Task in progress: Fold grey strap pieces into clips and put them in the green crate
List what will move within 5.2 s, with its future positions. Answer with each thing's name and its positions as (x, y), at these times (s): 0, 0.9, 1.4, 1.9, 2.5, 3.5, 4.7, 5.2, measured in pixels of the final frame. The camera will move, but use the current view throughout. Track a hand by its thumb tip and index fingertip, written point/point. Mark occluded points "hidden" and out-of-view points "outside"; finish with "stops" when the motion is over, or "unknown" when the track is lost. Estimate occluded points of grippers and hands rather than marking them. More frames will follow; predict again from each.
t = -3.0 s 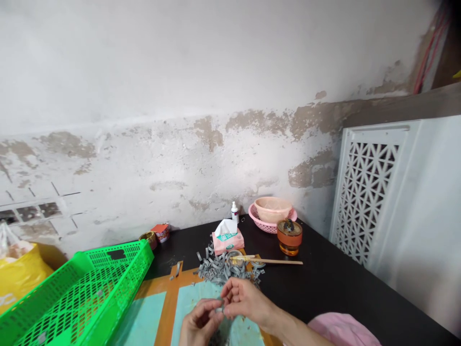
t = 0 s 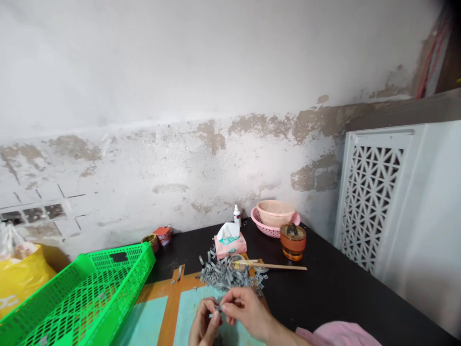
grey strap piece: hidden hidden (223, 293) (222, 294) (224, 312) (220, 307) (222, 313) (225, 312)
right hand: (219, 307)/(221, 310) (230, 295)/(228, 294) (234, 293)/(229, 298) (226, 305)/(227, 300) (227, 313)/(224, 310) (223, 309)/(224, 310) (224, 318)/(224, 308) (228, 315)/(224, 310)

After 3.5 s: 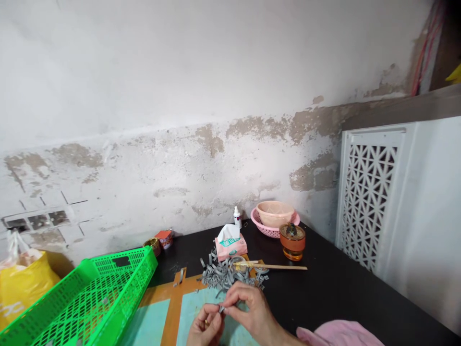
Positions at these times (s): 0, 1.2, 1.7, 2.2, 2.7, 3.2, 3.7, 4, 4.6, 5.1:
grey strap piece: (221, 309) (223, 315) (226, 314) (230, 321) (230, 324) (231, 324) (232, 327) (232, 326) (221, 309) (222, 311)
small grey clip: (220, 310) (221, 316) (223, 315) (225, 321) (227, 324) (229, 326) (231, 329) (231, 327) (216, 310) (221, 313)
right hand: (224, 311)/(224, 312) (225, 320)/(225, 310) (228, 317)/(225, 313) (235, 322)/(227, 318) (235, 331)/(232, 326) (232, 328)/(233, 321) (233, 332)/(234, 327) (228, 329)/(233, 324) (230, 313)/(231, 312) (228, 321)/(225, 305)

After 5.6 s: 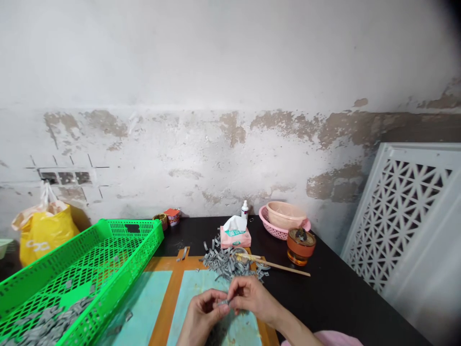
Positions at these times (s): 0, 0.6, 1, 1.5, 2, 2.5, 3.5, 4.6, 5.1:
grey strap piece: (225, 302) (226, 297) (226, 296) (225, 295) (225, 298) (224, 303) (224, 302) (223, 293) (208, 290)
small grey clip: (225, 303) (225, 298) (225, 297) (225, 297) (225, 299) (225, 304) (225, 303) (223, 294) (208, 290)
left hand: (233, 306)/(231, 302) (227, 300)/(225, 296) (228, 297)/(225, 301) (226, 298)/(226, 297) (228, 301)/(227, 296) (228, 305)/(229, 304) (228, 303)/(221, 304) (225, 292)/(222, 294) (207, 286)/(205, 289)
right hand: (228, 307)/(229, 300) (226, 302)/(230, 296) (225, 302)/(229, 292) (225, 302)/(228, 286) (227, 300)/(228, 284) (228, 304)/(231, 296) (224, 307)/(232, 292) (221, 297)/(225, 295) (225, 293)/(224, 292)

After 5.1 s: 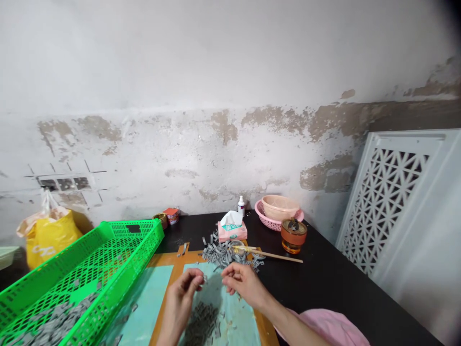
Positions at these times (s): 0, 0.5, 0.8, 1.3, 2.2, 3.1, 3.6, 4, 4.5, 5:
grey strap piece: hidden hidden hidden (220, 269) (219, 283) (221, 288) (219, 288) (222, 283) (223, 291) (223, 292)
left hand: (203, 275)/(202, 279) (128, 284)/(128, 276) (212, 309)/(218, 305) (223, 303)/(226, 308) (218, 285)/(213, 285) (225, 294)/(220, 291) (226, 293)/(222, 290) (222, 288)/(220, 283) (216, 288)/(214, 287) unknown
right hand: (222, 281)/(221, 281) (231, 281)/(227, 282) (228, 274)/(224, 278) (225, 273)/(225, 275) (222, 286)/(222, 283) (222, 291)/(225, 282) (219, 289)/(225, 282) (218, 288)/(224, 281) (224, 289)/(218, 291) (224, 294)/(223, 292)

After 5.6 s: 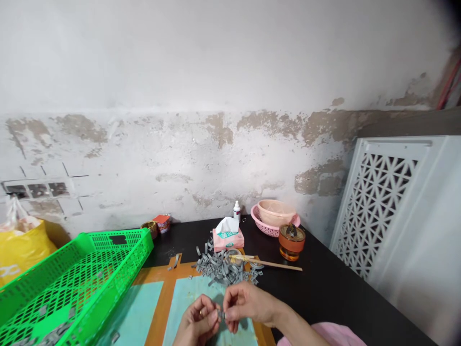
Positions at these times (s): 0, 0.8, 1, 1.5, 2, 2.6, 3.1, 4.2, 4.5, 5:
grey strap piece: (222, 315) (218, 314) (218, 312) (214, 304) (212, 294) (218, 303) (219, 303) (217, 305) (217, 304) (216, 300)
small grey clip: (220, 315) (218, 315) (217, 313) (209, 301) (215, 299) (218, 304) (219, 305) (217, 306) (217, 305) (216, 301)
left hand: (221, 312)/(212, 314) (222, 312)/(209, 319) (222, 312)/(209, 318) (214, 303)/(204, 302) (213, 302)/(212, 299) (220, 308)/(218, 300) (222, 307)/(220, 301) (217, 307)/(219, 302) (217, 307)/(219, 302) (218, 304)/(219, 297)
right hand: (225, 321)/(226, 315) (218, 317)/(222, 313) (216, 317)/(218, 308) (220, 304)/(220, 306) (217, 311)/(220, 306) (221, 310)/(222, 306) (217, 306)/(222, 296) (219, 307)/(221, 292) (219, 308)/(223, 295) (217, 301)/(222, 297)

